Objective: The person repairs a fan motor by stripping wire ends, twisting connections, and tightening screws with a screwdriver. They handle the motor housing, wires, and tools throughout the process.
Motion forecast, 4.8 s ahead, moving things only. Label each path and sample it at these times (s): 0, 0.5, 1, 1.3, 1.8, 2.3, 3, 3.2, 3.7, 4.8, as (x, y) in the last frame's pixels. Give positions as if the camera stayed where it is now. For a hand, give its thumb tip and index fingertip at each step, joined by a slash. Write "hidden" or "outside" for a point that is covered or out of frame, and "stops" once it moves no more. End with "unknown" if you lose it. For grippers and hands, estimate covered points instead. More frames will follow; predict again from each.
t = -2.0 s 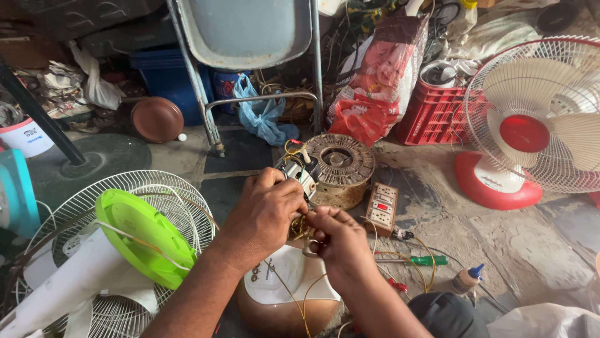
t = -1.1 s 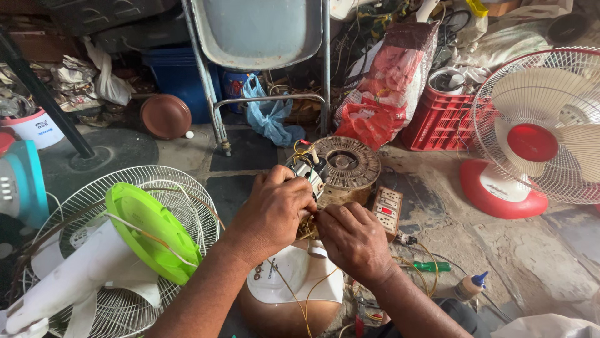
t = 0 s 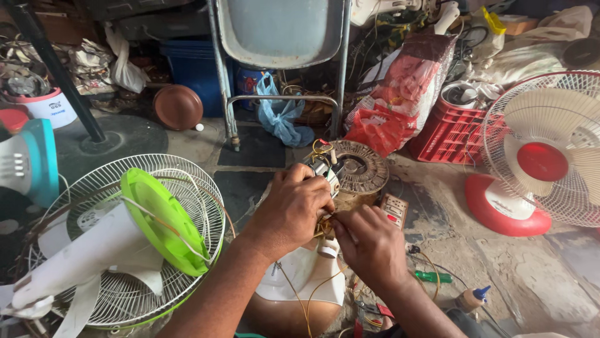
table fan with exposed motor: (324, 178) (324, 177) (324, 177) (324, 177) (324, 177) (313, 185) (314, 198) (316, 200) stops
left hand: (323, 210)/(328, 210) (322, 210)/(328, 211) (323, 210)/(327, 210) (325, 211)/(327, 211) (324, 212)/(328, 211) (312, 204)/(285, 150) (295, 181)/(296, 170) stops
right hand: (338, 227)/(344, 221) (339, 226)/(348, 220) (339, 226)/(349, 213) (336, 219)/(336, 221) (337, 218)/(332, 221) (364, 216)/(361, 219) (343, 193)/(328, 197) (341, 201)/(334, 206) (346, 204)/(341, 203) (347, 207)/(340, 203)

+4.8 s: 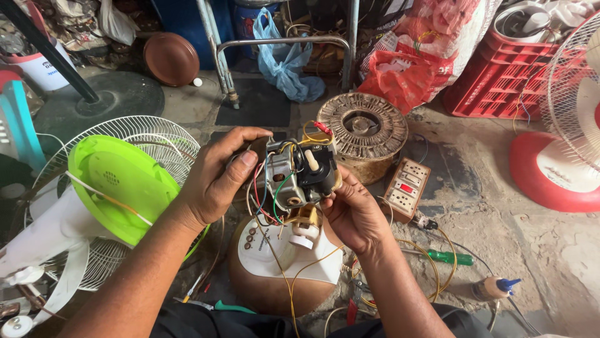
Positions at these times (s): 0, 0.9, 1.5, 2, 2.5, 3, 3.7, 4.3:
table fan with exposed motor: (296, 177) (296, 178) (297, 175) (297, 175) (295, 175) (292, 176) (282, 191) (285, 184)
right hand: (340, 179)/(332, 174) (340, 181)/(335, 171) (308, 160)/(298, 155) (295, 172)/(287, 162) (303, 152)/(289, 155) (344, 173)/(332, 171) (335, 202)/(331, 195) (337, 191)/(337, 183)

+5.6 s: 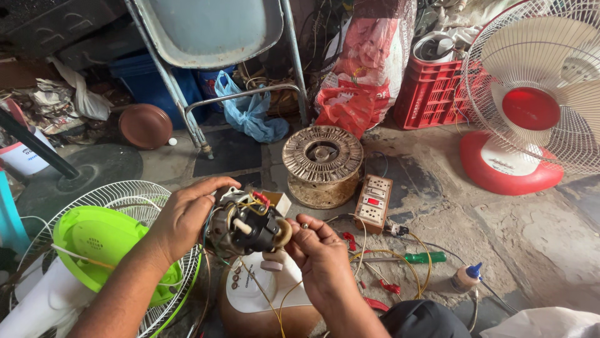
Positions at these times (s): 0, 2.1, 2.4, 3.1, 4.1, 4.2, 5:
table fan with exposed motor: (247, 227) hidden hidden (122, 195) (114, 191) stops
small metal screw: (305, 226) hidden hidden (212, 211) (171, 188) stops

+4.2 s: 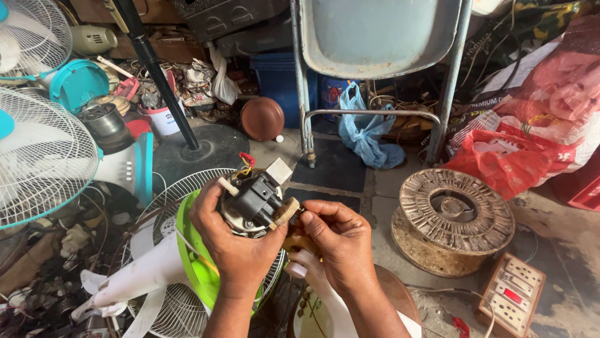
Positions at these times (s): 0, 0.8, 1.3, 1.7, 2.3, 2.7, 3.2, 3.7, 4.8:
table fan with exposed motor: (253, 204) (256, 203) (269, 208) (269, 209) (274, 203) (270, 202) hidden hidden (283, 197)
left hand: (288, 208)/(223, 182) (289, 211)/(227, 183) (297, 218)/(239, 189) (304, 215)/(238, 189) (302, 214)/(240, 180) (305, 210)/(240, 182) unknown
right hand: (309, 216)/(305, 207) (309, 215)/(307, 208) (319, 222)/(315, 222) (321, 215)/(311, 229) (335, 212)/(314, 229) outside outside outside outside

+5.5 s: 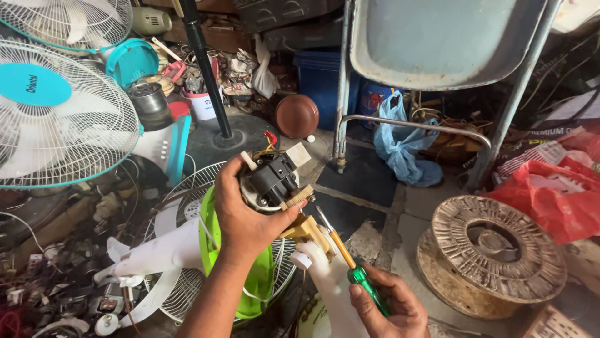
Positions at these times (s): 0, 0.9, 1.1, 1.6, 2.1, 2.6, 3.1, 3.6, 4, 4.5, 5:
table fan with exposed motor: (270, 182) (270, 186) (272, 186) (271, 187) (287, 201) (295, 209) stops
green-handled screwdriver with yellow sleeve: (351, 263) (348, 266) (350, 267) (353, 266) (369, 276) (372, 285) stops
left hand: (301, 200)/(244, 157) (302, 205)/(247, 160) (303, 205)/(247, 160) (300, 205)/(246, 161) (319, 216)/(264, 169) (320, 227)/(271, 177) (321, 230)/(272, 179) (324, 229)/(273, 179) stops
right hand: (356, 290)/(365, 271) (352, 294)/(362, 277) (353, 293)/(363, 276) (355, 290)/(365, 271) (384, 302)/(387, 294) (391, 293)/(377, 300) (380, 305)/(376, 297) (382, 299)/(365, 294) (378, 306)/(375, 298) (385, 302)/(376, 295) (379, 307)/(373, 292)

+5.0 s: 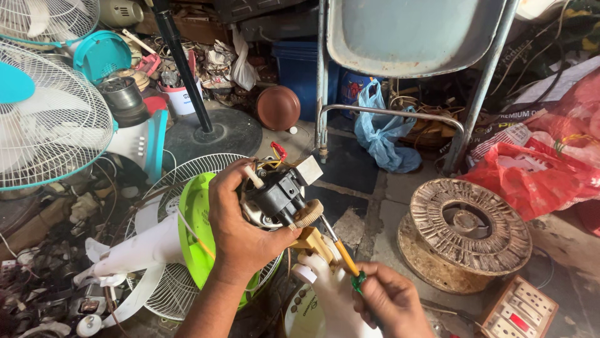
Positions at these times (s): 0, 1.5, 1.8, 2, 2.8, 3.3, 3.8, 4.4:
table fan with exposed motor: (276, 196) (277, 200) (285, 208) (308, 217) (438, 322) (410, 306) (424, 298) (418, 297)
green-handled screwdriver with yellow sleeve: (353, 269) (353, 263) (368, 289) (386, 284) outside hidden hidden hidden
left hand: (304, 214)/(249, 166) (309, 216)/(251, 170) (319, 223)/(255, 178) (328, 234)/(278, 187) outside/(432, 305) outside (412, 335)/(410, 314) outside
right hand: (360, 288)/(354, 275) (355, 283)/(357, 259) (378, 289)/(361, 270) (393, 290)/(386, 277) outside outside outside outside

